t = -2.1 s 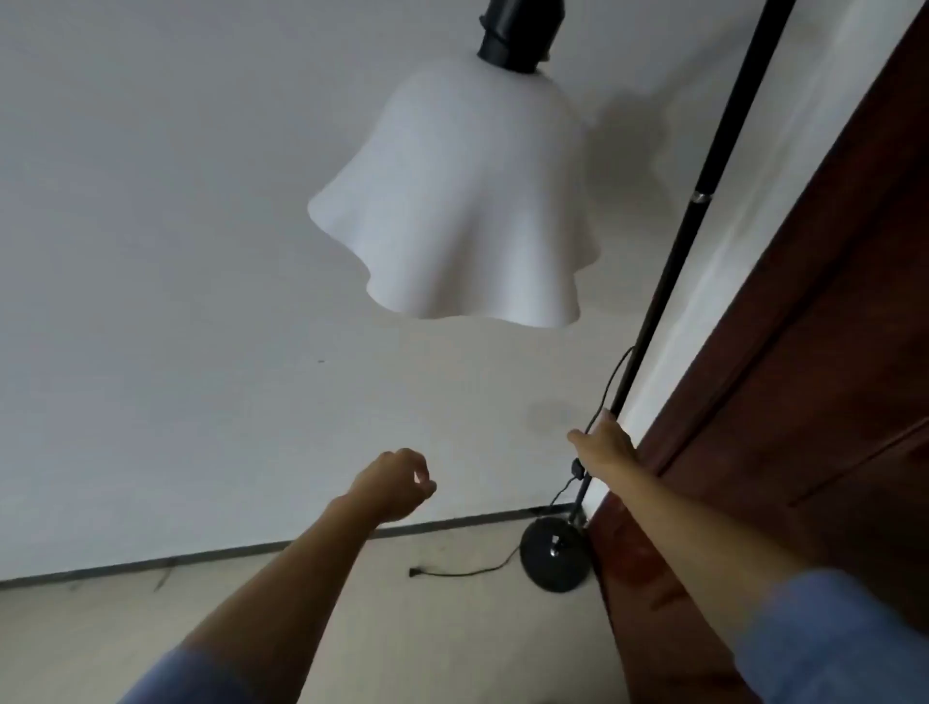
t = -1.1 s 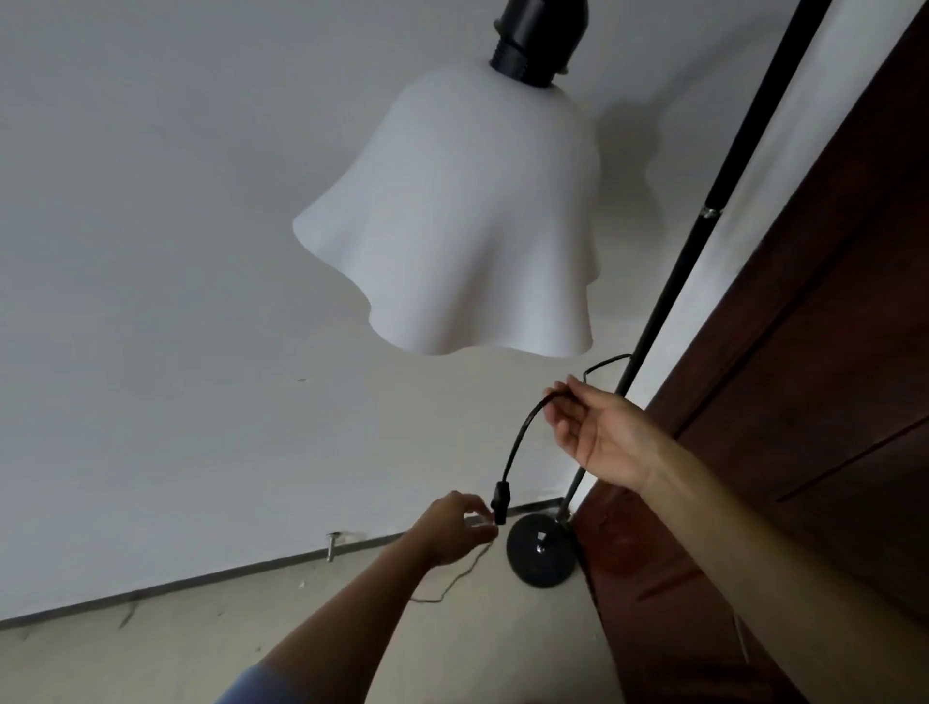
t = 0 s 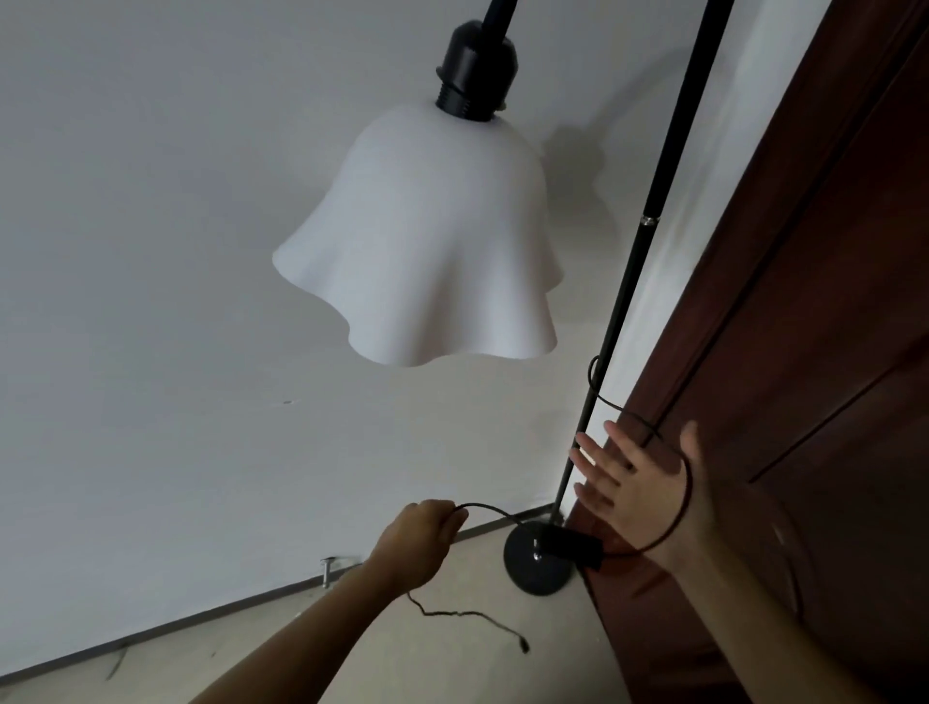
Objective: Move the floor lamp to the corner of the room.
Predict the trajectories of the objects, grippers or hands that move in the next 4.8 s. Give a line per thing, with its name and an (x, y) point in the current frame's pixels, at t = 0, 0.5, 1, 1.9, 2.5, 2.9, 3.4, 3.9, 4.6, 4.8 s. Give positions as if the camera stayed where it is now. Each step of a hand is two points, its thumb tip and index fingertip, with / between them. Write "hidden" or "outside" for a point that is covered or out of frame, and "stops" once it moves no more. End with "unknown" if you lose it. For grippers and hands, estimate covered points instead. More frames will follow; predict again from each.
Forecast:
black floor lamp with white ruffled shade: (649, 222) (649, 222) (649, 222) (649, 222) (642, 224) (476, 250) outside hidden hidden hidden
black power cord with inline switch: (523, 523) (465, 540) (425, 507) (468, 463) (481, 526) (460, 576) outside outside hidden hidden
left hand: (462, 508)/(443, 541) (412, 506)/(390, 542) (384, 494)/(367, 530) (357, 534)/(348, 566) (397, 541)/(395, 574) (358, 615)/(370, 652) outside unknown
right hand: (683, 420)/(603, 424) (519, 507)/(526, 476) (440, 539)/(447, 486) (594, 497)/(589, 511) (586, 292)/(603, 331) (454, 321)/(497, 350) outside unknown

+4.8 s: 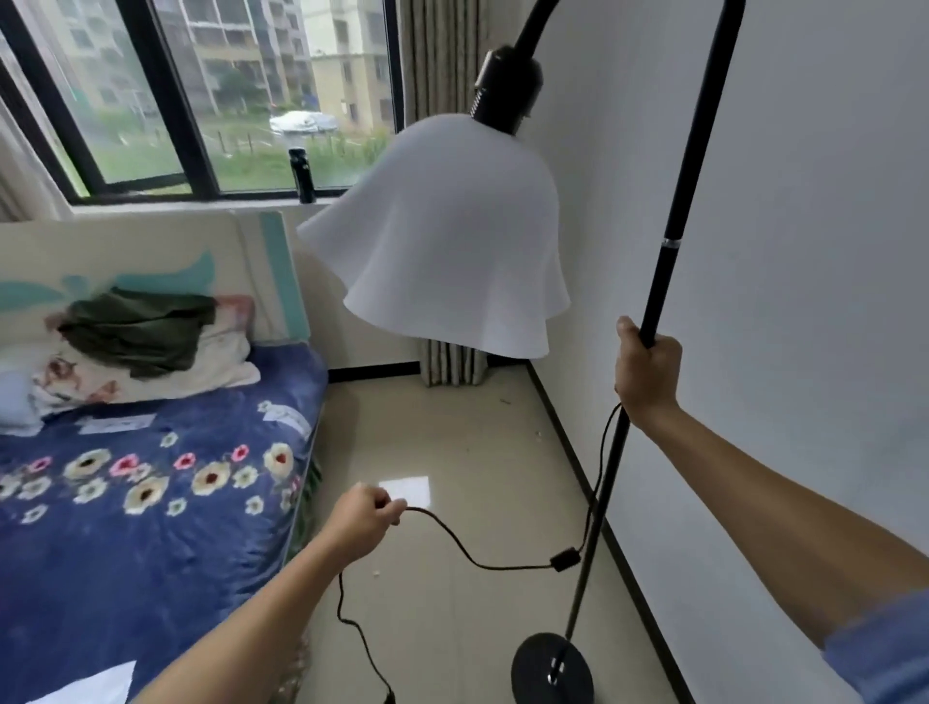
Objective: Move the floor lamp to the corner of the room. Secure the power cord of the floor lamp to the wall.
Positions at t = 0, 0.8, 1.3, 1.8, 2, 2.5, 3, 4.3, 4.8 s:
black floor lamp with white ruffled shade: (669, 245) (573, 178) (556, 163) (535, 173) (530, 181) (503, 289) stops
black power cord with inline switch: (473, 563) (458, 305) (454, 258) (464, 236) (466, 232) (465, 240) (490, 245) (562, 332) (547, 328)
left hand: (404, 501)/(394, 528) (428, 285)/(422, 289) (435, 243)/(431, 248) (445, 231)/(442, 232) (449, 228)/(446, 229) (454, 243)/(451, 237) (487, 262)/(484, 260) (540, 370)/(544, 373) (539, 369)/(538, 368)
right hand: (620, 320)/(644, 360) (531, 196)/(535, 210) (509, 168)/(515, 178) (504, 165)/(509, 171) (501, 168)/(507, 173) (496, 189)/(502, 197) (543, 260)/(546, 265) (557, 386)/(555, 391) (549, 361)/(548, 363)

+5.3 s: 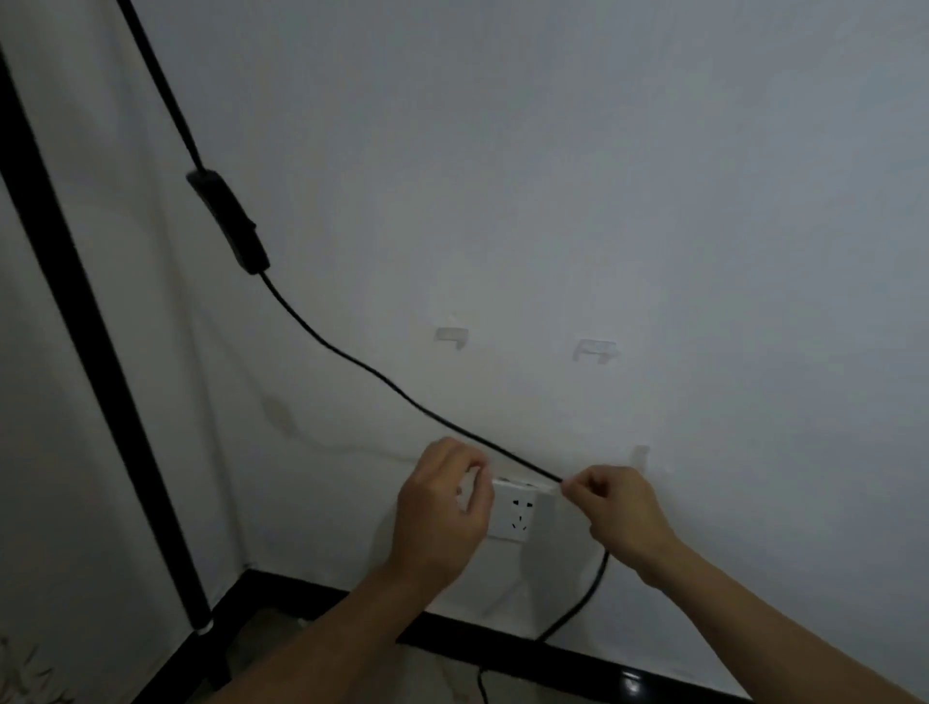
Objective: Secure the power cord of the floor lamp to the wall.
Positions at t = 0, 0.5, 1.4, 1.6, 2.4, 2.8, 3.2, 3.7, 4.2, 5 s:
black power cord with inline switch: (436, 418) (425, 382) (419, 359) (435, 345) (447, 332) (451, 333) (451, 333) (513, 352) (511, 344) (510, 341)
left hand: (478, 467)/(484, 470) (395, 390)/(397, 390) (386, 386)/(393, 392) (392, 396)/(386, 367) (553, 401)/(547, 396) (550, 368)/(543, 386) (533, 384)/(535, 360) (605, 541)/(625, 559) (641, 572)/(622, 601) (658, 581)/(659, 617)
right hand: (565, 479)/(568, 505) (519, 383)/(518, 401) (493, 398)/(501, 421) (560, 468)/(554, 489) (632, 393)/(636, 386) (628, 328)/(631, 333) (645, 398)/(643, 406) (666, 407)/(661, 407) (633, 454)/(638, 431) (639, 459)/(649, 450)

